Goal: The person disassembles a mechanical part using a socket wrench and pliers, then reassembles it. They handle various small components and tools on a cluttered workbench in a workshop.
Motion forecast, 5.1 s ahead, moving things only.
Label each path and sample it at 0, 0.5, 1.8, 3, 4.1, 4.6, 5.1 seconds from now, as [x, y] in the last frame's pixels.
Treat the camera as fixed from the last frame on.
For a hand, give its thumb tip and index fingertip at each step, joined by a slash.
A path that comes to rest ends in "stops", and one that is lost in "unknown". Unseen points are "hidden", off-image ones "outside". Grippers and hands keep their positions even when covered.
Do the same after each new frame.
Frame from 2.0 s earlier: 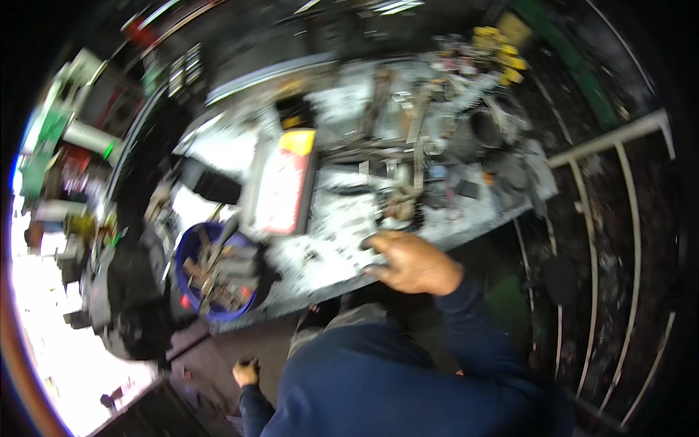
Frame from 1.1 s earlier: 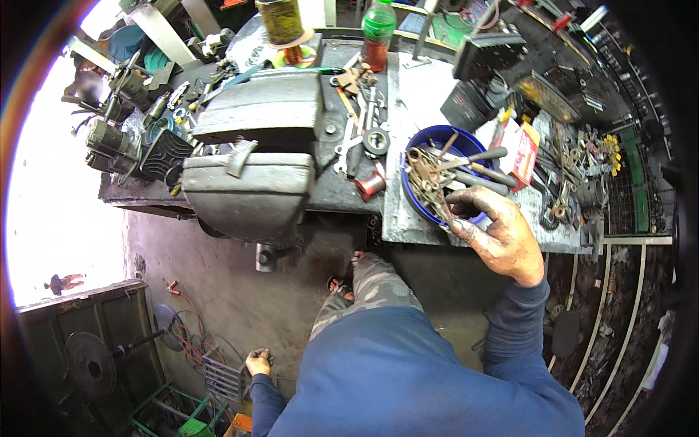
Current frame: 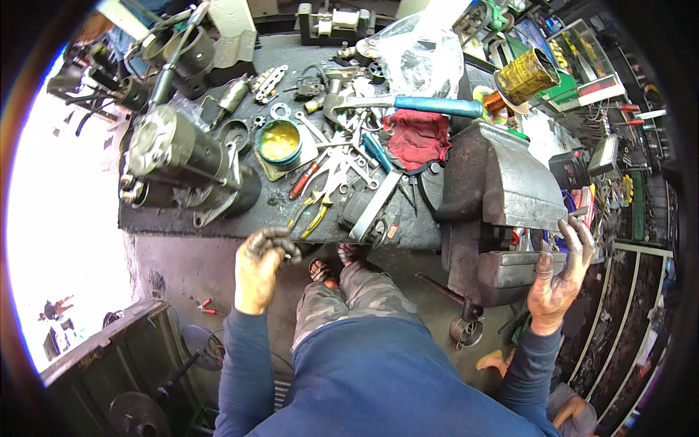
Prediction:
red rag: [417, 138] [417, 138] [417, 138] [410, 132] [408, 22] [444, 74] [447, 85]
blue-handled hammer: [410, 105] [410, 105] [415, 118] hidden [482, 58] stops
left hand: [281, 251]/[287, 232] [345, 162]/[337, 145] [382, 120]/[388, 102] [394, 123]/[396, 98] [389, 14]/outside [434, 69]/[430, 50] [336, 132]/[307, 94]
right hand: [542, 250]/[563, 219] [534, 265]/[560, 232] [540, 270]/[560, 236] [520, 276]/[542, 245] [542, 284]/[568, 239] [549, 273]/[575, 233] [555, 269]/[572, 234]

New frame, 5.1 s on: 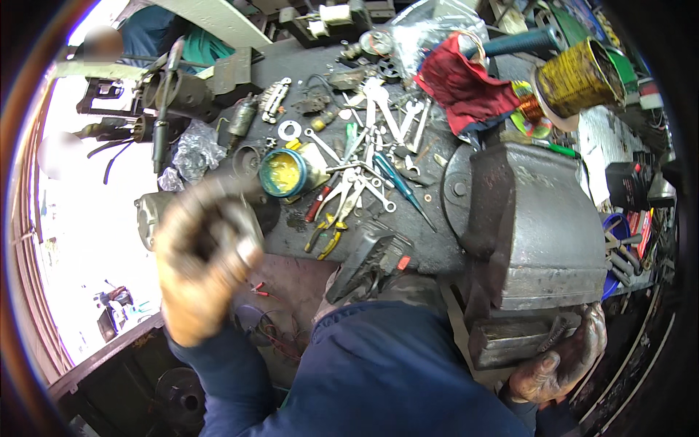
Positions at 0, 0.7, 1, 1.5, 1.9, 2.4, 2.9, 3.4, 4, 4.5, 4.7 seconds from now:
left hand: [264, 234]/[245, 177] [358, 325]/[362, 317] [423, 358]/[432, 350] [550, 351]/[556, 347] [625, 326]/[628, 321] [654, 302]/[653, 298] [666, 282]/[664, 280] [673, 264]/[670, 262] [676, 254]/[673, 249] unknown
right hand: [552, 363]/[596, 315] [529, 395]/[565, 385] [538, 377]/[549, 369] [543, 377]/[548, 371] [601, 347]/[603, 344] [634, 315]/[635, 311] [657, 277]/[658, 271] [645, 227]/[643, 221] [638, 219]/[636, 218] [635, 172]/[634, 172] [635, 155]/[634, 158]

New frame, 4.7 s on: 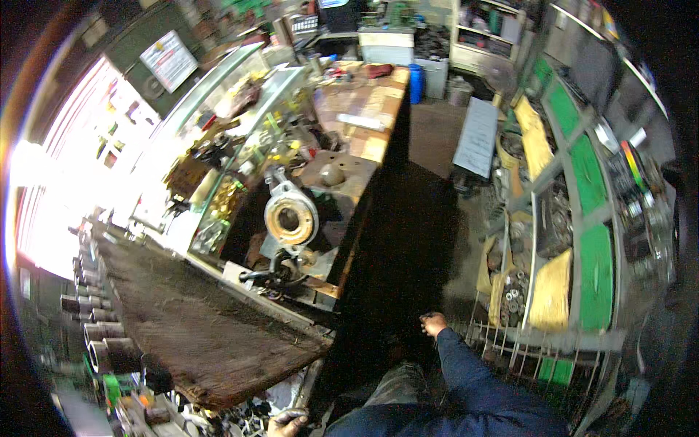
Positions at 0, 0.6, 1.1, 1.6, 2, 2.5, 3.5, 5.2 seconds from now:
left hand: [306, 416]/[306, 412] [287, 427]/[284, 421] outside outside outside outside [130, 408]/[130, 407] [47, 328]/[47, 326]
right hand: [418, 318]/[419, 322] [406, 318]/[411, 320] [422, 372]/[424, 367] [353, 415]/[359, 403] [364, 397]/[377, 380] outside [126, 360]/[124, 352] unknown

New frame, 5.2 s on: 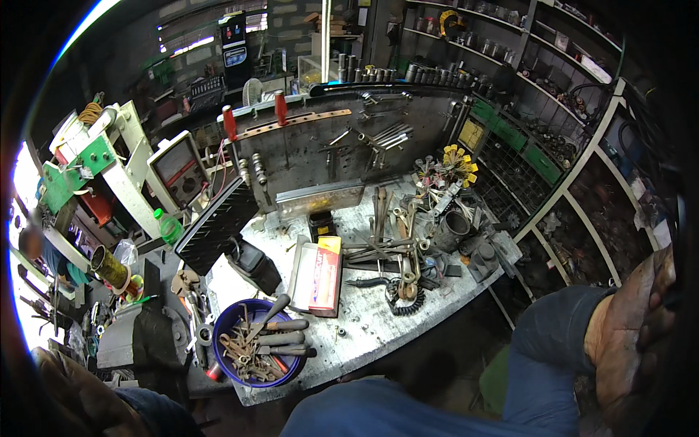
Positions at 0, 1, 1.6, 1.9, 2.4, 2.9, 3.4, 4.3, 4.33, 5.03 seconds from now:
red and yellow cardboard box: [317, 275] [317, 275] [317, 275] [317, 275] [317, 269] [333, 263] [394, 250] [412, 186] [413, 187] [390, 205]
right hand: [610, 413]/[637, 390] [590, 224]/[609, 191] [479, 107]/[480, 104] [424, 235]/[417, 218] [316, 309]/[304, 291] [343, 310]/[341, 306] [427, 285]/[429, 254] [424, 207]/[425, 196] [426, 205]/[427, 194] [282, 354]/[261, 328]

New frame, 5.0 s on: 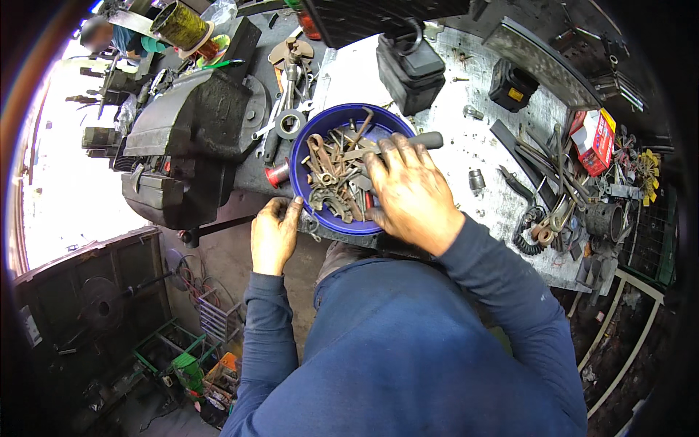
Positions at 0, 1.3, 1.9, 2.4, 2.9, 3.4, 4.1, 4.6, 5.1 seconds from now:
blue plastic bowl of tools: [352, 169] [333, 170] stops
small red spool: [277, 174] [277, 174] [289, 175] [281, 180] [261, 145] [278, 123] [278, 123] hidden hidden
black-handled ratchet wrench: [277, 126] [277, 126] [282, 132] [280, 131] [270, 131] [155, 137] [155, 137] hidden hidden
left hand: [300, 200]/[289, 205] [277, 166]/[267, 152] [298, 198]/[290, 176] [291, 203]/[287, 177] [280, 159]/[269, 147] [305, 163]/[286, 144] [224, 254]/[222, 244] [197, 219]/[198, 212] [167, 210]/[167, 204]
right hand: [381, 199]/[375, 153] [331, 113]/[321, 99] [317, 110]/[319, 106] [357, 124]/[355, 118] [368, 123]/[363, 122] [336, 171]/[331, 150] [326, 114]/[336, 107] [362, 115]/[373, 118] [310, 110]/[318, 99]

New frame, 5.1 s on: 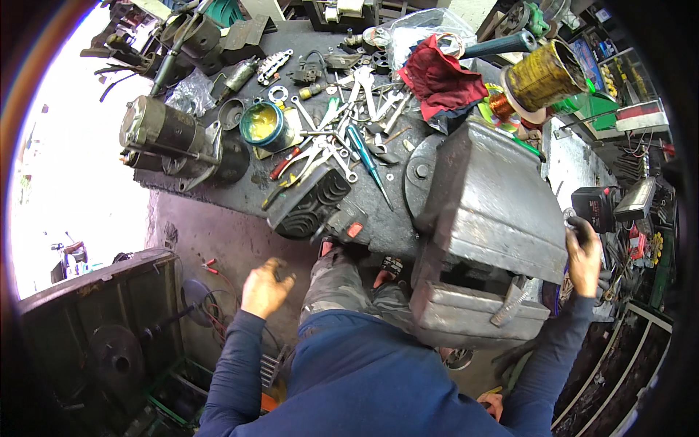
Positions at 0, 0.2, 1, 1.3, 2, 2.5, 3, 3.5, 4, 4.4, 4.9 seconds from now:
red rag: [441, 81] [441, 81] [441, 81] [441, 81] [441, 81] [441, 81] [441, 81] [441, 81] [444, 83] [325, 119] [332, 141]
steel socket extension bar: [395, 114] [395, 114] [395, 114] [395, 114] [395, 114] [405, 115] [351, 109] [328, 144] stops
silver slip-joint pliers: [311, 155] [311, 155] [311, 155] [311, 155] [294, 164] [291, 168] [289, 183] [302, 178] [295, 182] stops
left hand: [293, 277]/[282, 265] [271, 221]/[267, 214] [306, 196]/[300, 163] [305, 195]/[300, 176] [286, 200]/[282, 183] [281, 202]/[277, 184] [275, 213]/[274, 192] [278, 205]/[280, 187] stops
right hand: [568, 232]/[569, 222] [594, 260]/[597, 246] [403, 148]/[400, 129] [362, 146]/[358, 108] [322, 108]/[320, 100] [402, 132]/[419, 142] [360, 148]/[372, 155] [368, 157]/[376, 131] [428, 107]/[442, 79] [333, 135]/[329, 114] [412, 79]/[461, 94]

